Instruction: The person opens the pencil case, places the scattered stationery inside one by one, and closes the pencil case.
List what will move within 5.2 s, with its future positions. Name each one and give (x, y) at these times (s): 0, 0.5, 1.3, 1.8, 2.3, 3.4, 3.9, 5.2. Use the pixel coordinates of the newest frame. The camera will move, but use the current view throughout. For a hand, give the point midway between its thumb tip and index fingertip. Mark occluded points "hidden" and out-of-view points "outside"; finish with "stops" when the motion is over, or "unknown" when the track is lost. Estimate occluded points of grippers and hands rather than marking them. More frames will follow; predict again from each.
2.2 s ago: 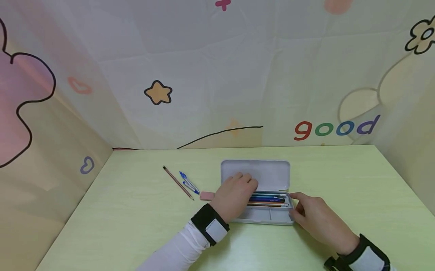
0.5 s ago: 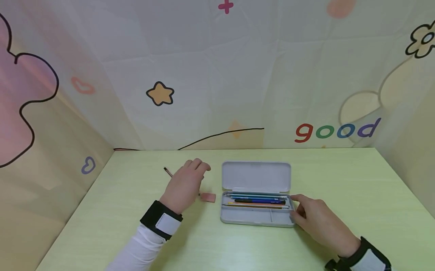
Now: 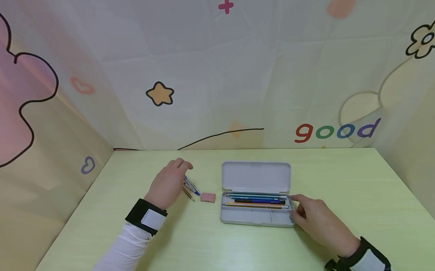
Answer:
red and black striped pencil: (186, 191) (186, 191) (179, 188) (178, 190) (176, 191) (177, 192) (182, 192) (211, 189)
left hand: (190, 170) (184, 176) (186, 184) (184, 186) (183, 188) (182, 189) (185, 189) (212, 190)

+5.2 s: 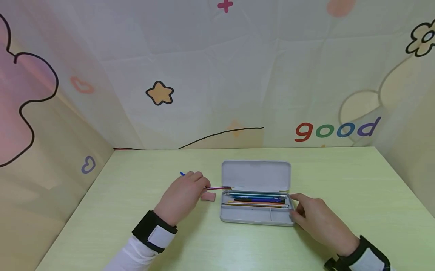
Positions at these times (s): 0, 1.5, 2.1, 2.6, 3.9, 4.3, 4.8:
red and black striped pencil: (211, 188) (243, 190) (253, 193) (259, 194) (263, 197) (263, 197) (255, 197)
left hand: (212, 189) (237, 187) (246, 188) (251, 190) (257, 191) stops

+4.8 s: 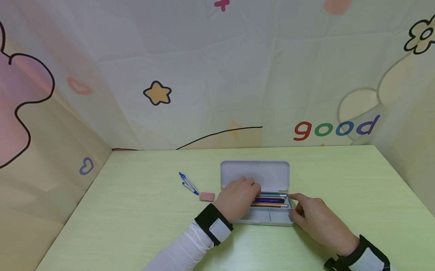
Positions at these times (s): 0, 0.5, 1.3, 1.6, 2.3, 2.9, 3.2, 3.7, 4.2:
left hand: (254, 191) (247, 188) (230, 179) (220, 180) (200, 177) (197, 181) (197, 182) (195, 184) (193, 186)

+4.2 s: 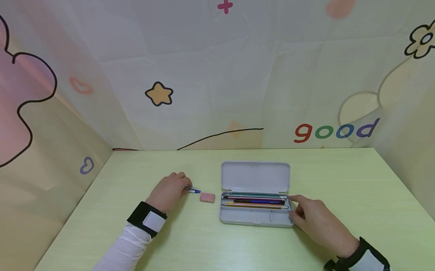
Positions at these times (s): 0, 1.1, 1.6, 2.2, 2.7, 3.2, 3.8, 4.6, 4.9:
blue and silver drawing compass: (188, 189) (186, 188) (190, 189) (200, 192) (212, 196) (227, 201) (239, 209) (249, 214) (252, 215)
left hand: (193, 187) (191, 186) (195, 186) (204, 189) (217, 194) (227, 197) (239, 205) (248, 208) (250, 209)

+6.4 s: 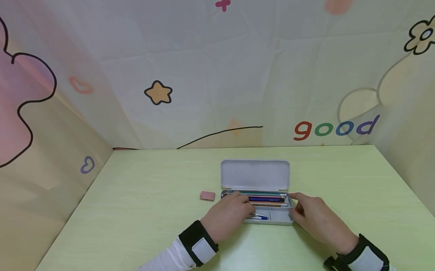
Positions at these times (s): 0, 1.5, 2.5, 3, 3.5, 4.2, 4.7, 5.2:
pink eraser: (207, 196) (207, 196) (209, 197) (209, 197) (210, 196) (220, 198) (230, 200) (240, 203)
left hand: (250, 209) (217, 189) (216, 193) (216, 194) (217, 192) (225, 194) (233, 195) (243, 198)

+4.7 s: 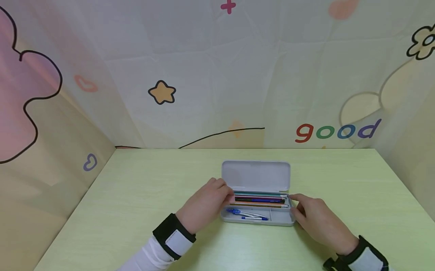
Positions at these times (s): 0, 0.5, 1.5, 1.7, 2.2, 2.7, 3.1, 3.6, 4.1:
pink eraser: (230, 199) (240, 202) (259, 206) (263, 206) (271, 208) (276, 210) (279, 212) (283, 214) (285, 216)
left hand: (234, 195) (243, 198) (260, 201) (263, 201) (271, 204) (277, 205) (280, 207) (284, 209) (286, 210)

